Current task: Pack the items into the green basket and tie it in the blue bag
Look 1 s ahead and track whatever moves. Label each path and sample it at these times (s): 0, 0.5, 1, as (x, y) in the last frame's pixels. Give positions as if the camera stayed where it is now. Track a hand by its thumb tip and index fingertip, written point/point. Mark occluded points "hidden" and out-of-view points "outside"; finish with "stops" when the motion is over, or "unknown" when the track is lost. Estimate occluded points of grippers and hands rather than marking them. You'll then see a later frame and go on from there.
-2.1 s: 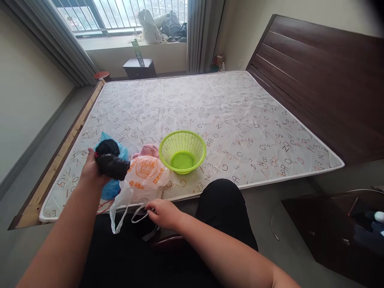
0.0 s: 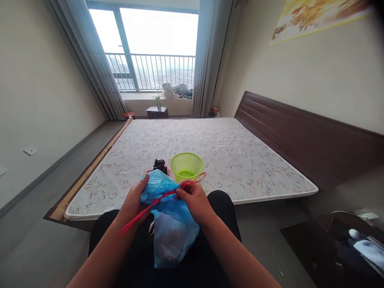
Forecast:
blue drawstring bag: (170, 218) (179, 205) (165, 206)
left hand: (152, 174)/(160, 179) (178, 203)/(179, 187) (152, 179)/(154, 178)
right hand: (174, 190)/(176, 188) (194, 183)/(198, 187) (185, 206)/(185, 201)

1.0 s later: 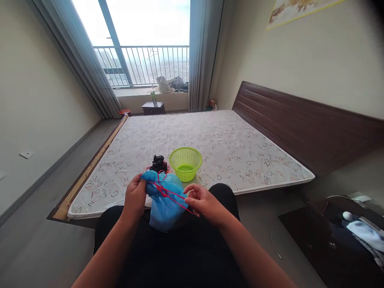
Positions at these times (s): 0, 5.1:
blue drawstring bag: (164, 200) (123, 191)
left hand: (150, 175)/(152, 174) (132, 169)/(124, 167)
right hand: (184, 199)/(184, 195) (209, 195)/(209, 195)

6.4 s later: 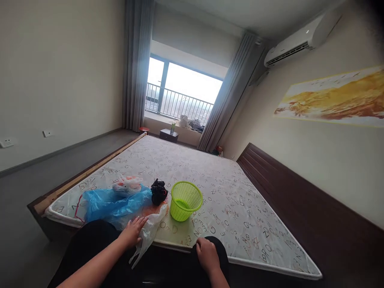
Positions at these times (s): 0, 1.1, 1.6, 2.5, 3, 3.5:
white plastic bag with orange print: (150, 221) (171, 246) (176, 239) (187, 194) (181, 195) (187, 198)
left hand: (136, 238)/(147, 220) (141, 221)/(142, 219) (156, 232)/(156, 211) (185, 185)/(179, 178) (172, 190)/(171, 186) (175, 200)/(174, 198)
right hand: (200, 245)/(196, 247) (192, 241)/(192, 239) (194, 234)/(195, 231) (196, 197)/(199, 190) (197, 197)/(195, 196) (218, 202)/(222, 196)

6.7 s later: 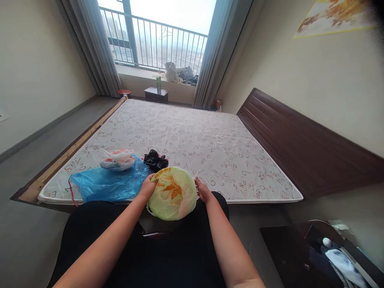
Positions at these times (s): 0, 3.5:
white plastic bag with orange print: (172, 193) (189, 184)
crumpled black bag: (155, 161) (182, 197)
left hand: (158, 178)/(158, 175) (174, 198)/(176, 190)
right hand: (196, 176)/(190, 180) (185, 208)/(182, 203)

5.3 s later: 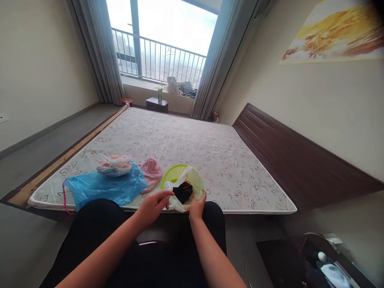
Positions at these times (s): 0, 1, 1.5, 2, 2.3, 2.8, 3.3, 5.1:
white plastic bag with orange print: (189, 187) (173, 185) (179, 190) (175, 183) (179, 184) (181, 182) (179, 205) (181, 204)
crumpled black bag: (183, 191) (171, 193) (175, 195) (173, 191) (176, 189) (176, 187) hidden hidden
right hand: (194, 196)/(203, 189) (186, 190)/(188, 188) (197, 184)/(199, 182) (198, 178)/(199, 173) (210, 176)/(211, 174) (209, 183)/(210, 178) (179, 196)/(174, 188) (193, 193)/(192, 185)

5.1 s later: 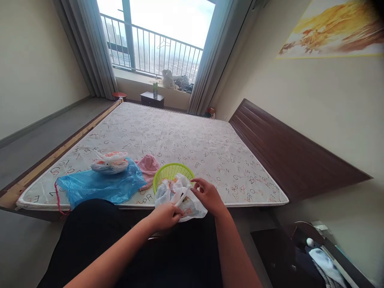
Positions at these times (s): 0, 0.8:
white plastic bag with orange print: (182, 200) (182, 192)
right hand: (194, 188)/(192, 181) (200, 192)/(194, 184)

